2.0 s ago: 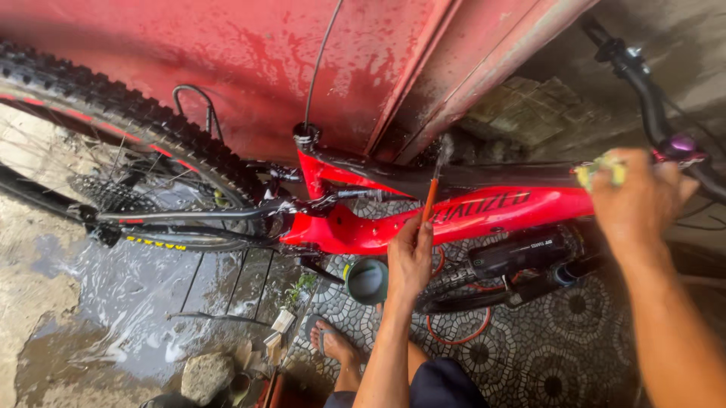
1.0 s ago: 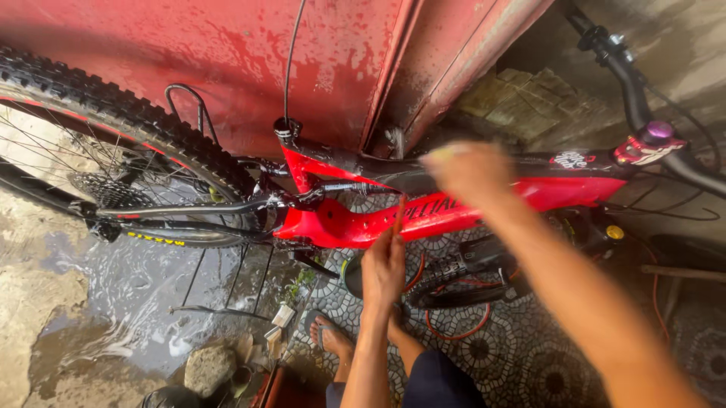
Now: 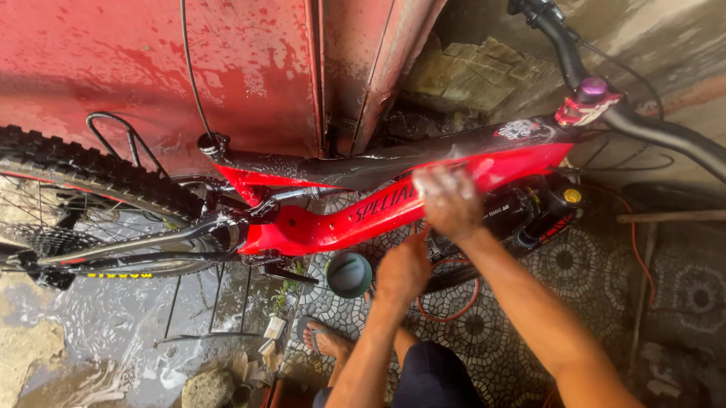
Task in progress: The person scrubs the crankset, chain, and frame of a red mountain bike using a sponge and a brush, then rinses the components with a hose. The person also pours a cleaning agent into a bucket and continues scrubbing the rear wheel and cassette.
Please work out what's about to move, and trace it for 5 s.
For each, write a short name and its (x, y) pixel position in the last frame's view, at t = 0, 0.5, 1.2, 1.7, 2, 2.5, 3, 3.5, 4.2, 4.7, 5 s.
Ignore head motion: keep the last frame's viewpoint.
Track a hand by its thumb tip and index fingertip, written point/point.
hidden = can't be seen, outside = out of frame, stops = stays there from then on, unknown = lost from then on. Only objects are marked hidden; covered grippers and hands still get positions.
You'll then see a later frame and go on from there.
yellow-green sponge: (436, 179) (395, 191) (383, 197) (372, 200) (366, 201) (368, 216) (340, 244) (348, 247) (323, 260) (326, 258) (336, 245)
thin orange water hose: (424, 232) (387, 242) (352, 257) (353, 257) (342, 263) (331, 268) (322, 284) (318, 304) (324, 309) (328, 316) (329, 323)
left hand: (425, 238)/(425, 234) (383, 248)/(384, 240) (350, 273)/(352, 268) (351, 269)/(353, 262) (338, 273)/(340, 274) (328, 277)/(332, 277) (322, 295)/(327, 294) (320, 313)/(326, 310) (327, 321)/(334, 316) (332, 326)/(339, 322) (332, 332)/(339, 326)
right hand: (426, 186)/(423, 174) (378, 210)/(386, 190) (374, 241)/(373, 190) (416, 225)/(421, 169) (358, 244)/(354, 198) (381, 221)/(368, 216) (350, 250)/(348, 250) (355, 252)/(351, 252) (333, 264)/(333, 261) (335, 262)/(333, 259) (345, 266)/(341, 243)

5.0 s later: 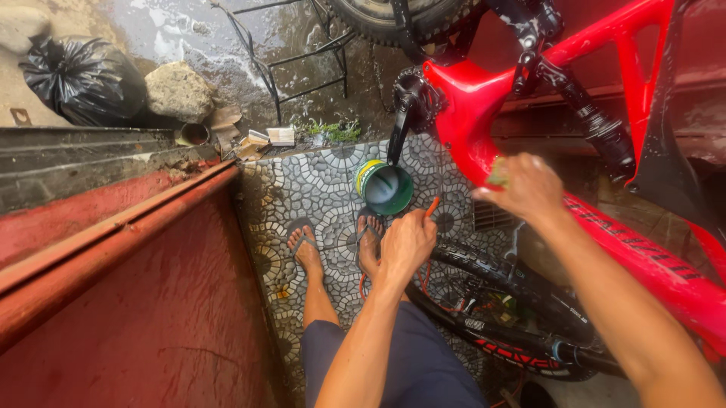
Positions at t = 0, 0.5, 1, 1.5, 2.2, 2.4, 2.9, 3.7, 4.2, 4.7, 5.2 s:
yellow-green sponge: (498, 175) (511, 201) (467, 173) (489, 191) (458, 162) (500, 130) (465, 183) (495, 175) (663, 228) (525, 168) hidden
thin orange water hose: (431, 209) (469, 212) (453, 212) (445, 208) (436, 227) (430, 230) (481, 239) (502, 216) (542, 237) (537, 234) (674, 316)
left hand: (429, 217)/(427, 220) (461, 224)/(458, 228) (446, 224)/(444, 228) (438, 221)/(437, 225) (430, 237)/(429, 241) (427, 240)/(427, 238) (472, 252)/(472, 249) (496, 231)/(493, 227) (532, 252)/(525, 248) (528, 251)/(523, 238) (655, 330)/(649, 314)
right hand: (478, 195)/(498, 178) (510, 202)/(522, 187) (468, 175)/(478, 165) (489, 196)/(502, 188) (460, 160)/(476, 153) (501, 131)/(519, 130) (466, 181)/(458, 164) (516, 139)/(489, 157) (626, 242)/(635, 228) (522, 173)/(533, 164) outside/(718, 316)

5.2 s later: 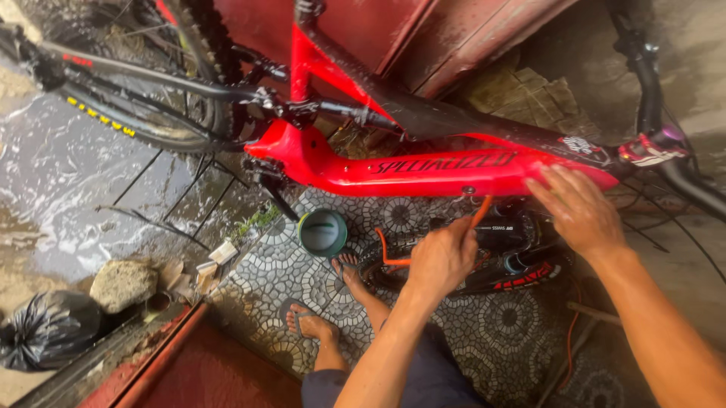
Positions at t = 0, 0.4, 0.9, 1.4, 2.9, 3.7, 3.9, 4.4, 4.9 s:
yellow-green sponge: hidden hidden hidden hidden (373, 153) (346, 166) (319, 131) (304, 122) (304, 121)
thin orange water hose: (481, 212) (580, 198) (526, 158) (402, 133) (287, 147) (303, 167) (301, 172) (280, 192) (282, 183)
left hand: (473, 233)/(471, 221) (565, 218)/(564, 203) (520, 180)/(512, 168) (401, 153)/(395, 145) (295, 158)/(290, 153) (309, 186)/(306, 175) (304, 191)/(303, 181) (281, 211)/(283, 199) (281, 202)/(286, 193)
right hand: (559, 196)/(529, 179) (631, 197)/(630, 174) (570, 160)/(569, 140) (511, 125)/(505, 105) (358, 144)/(350, 140) (347, 171)/(338, 153) (325, 135)/(322, 122) (313, 138)/(303, 116) (308, 124)/(301, 109)

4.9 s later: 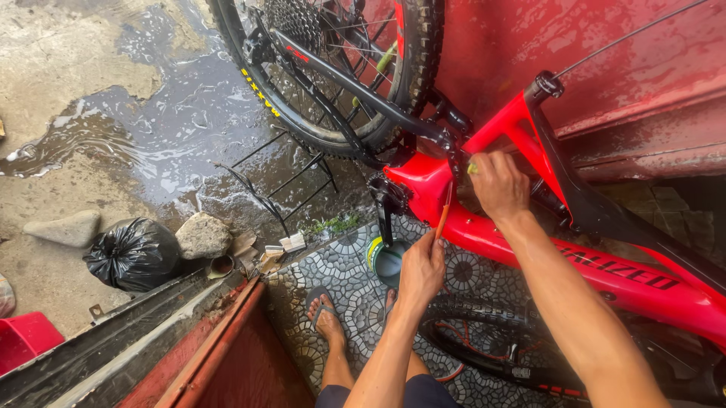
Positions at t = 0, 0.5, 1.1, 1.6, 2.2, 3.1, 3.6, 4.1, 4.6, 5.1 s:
yellow-green sponge: (473, 169) (457, 160) (479, 135) (451, 163) (469, 202) (497, 233) (473, 214) (478, 219) (431, 248) (397, 313)
thin orange water hose: (442, 220) (422, 213) (428, 209) (435, 204) (440, 210) (493, 208) (516, 257) (508, 259) (418, 239) (374, 308)
left hand: (438, 238)/(438, 229) (421, 227)/(421, 217) (426, 222)/(426, 212) (430, 218)/(429, 210) (436, 225)/(436, 216) (492, 226)/(488, 216) (511, 273)/(507, 270) (504, 275)/(501, 269) (433, 263)/(422, 251) (352, 241)/(354, 232)
right hand: (475, 173)/(477, 158) (462, 167)/(447, 164) (484, 145)/(466, 143) (458, 177)/(445, 173) (473, 207)/(469, 204) (499, 237)/(494, 236) (487, 200)/(477, 201) (498, 187)/(488, 211) (422, 247)/(417, 252) (384, 317)/(370, 298)

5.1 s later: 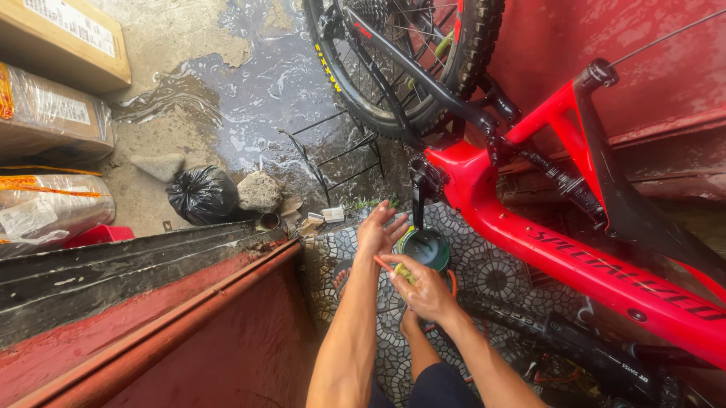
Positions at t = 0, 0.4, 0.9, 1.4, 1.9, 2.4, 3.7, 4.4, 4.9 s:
yellow-green sponge: (405, 274) (420, 285) (448, 268) (451, 250) (453, 235) (512, 280) (534, 237) (478, 230) (472, 241)
thin orange water hose: (385, 264) (398, 264) (435, 247) (447, 229) (451, 208) (524, 240) (520, 227) (468, 221) (463, 230)
left hand: (382, 211)/(387, 204) (376, 207)/(394, 226) (401, 212)/(390, 198) (393, 247)/(395, 236) (386, 258)/(392, 251) (365, 233)/(380, 267) (324, 280)/(335, 285) (384, 302)/(388, 289) (427, 301)/(429, 279)
right hand: (391, 274)/(383, 255) (406, 274)/(393, 257) (439, 256)/(431, 239) (445, 234)/(443, 220) (452, 214)/(450, 200) (524, 248)/(522, 224) (515, 236)/(516, 212) (465, 225)/(467, 207) (455, 237)/(458, 214)

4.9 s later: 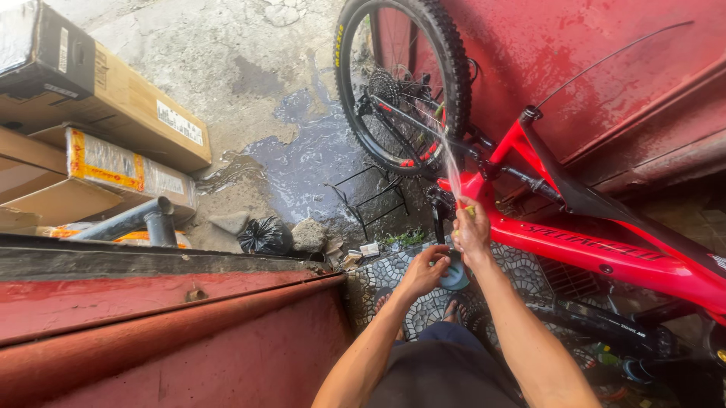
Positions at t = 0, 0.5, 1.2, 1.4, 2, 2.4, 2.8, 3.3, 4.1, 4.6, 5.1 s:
yellow-green sponge: (468, 212) (442, 219) (448, 219) (448, 219) (477, 215) (469, 214) (473, 209) (479, 210) (486, 276) (502, 269) hidden
thin orange water hose: (462, 206) (433, 215) (439, 213) (439, 214) (471, 209) (463, 208) (467, 202) (474, 202) (458, 262) (487, 311) (528, 227)
left hand: (447, 259)/(447, 249) (420, 266)/(421, 260) (419, 268)/(420, 263) (419, 269)/(420, 264) (418, 267)/(419, 261) (420, 264)/(421, 259) (425, 268)/(426, 264) (426, 274)/(428, 270) (472, 281)/(454, 278) (490, 253)/(483, 269) (469, 240)/(479, 249)
right hand: (457, 210)/(458, 198) (433, 220)/(429, 210) (438, 218)/(434, 208) (438, 221)/(434, 210) (466, 215)/(469, 202) (463, 212)/(462, 199) (463, 208)/(463, 196) (469, 208)/(470, 194) (484, 270)/(481, 265) (499, 271)/(502, 255) (488, 258)/(491, 252)

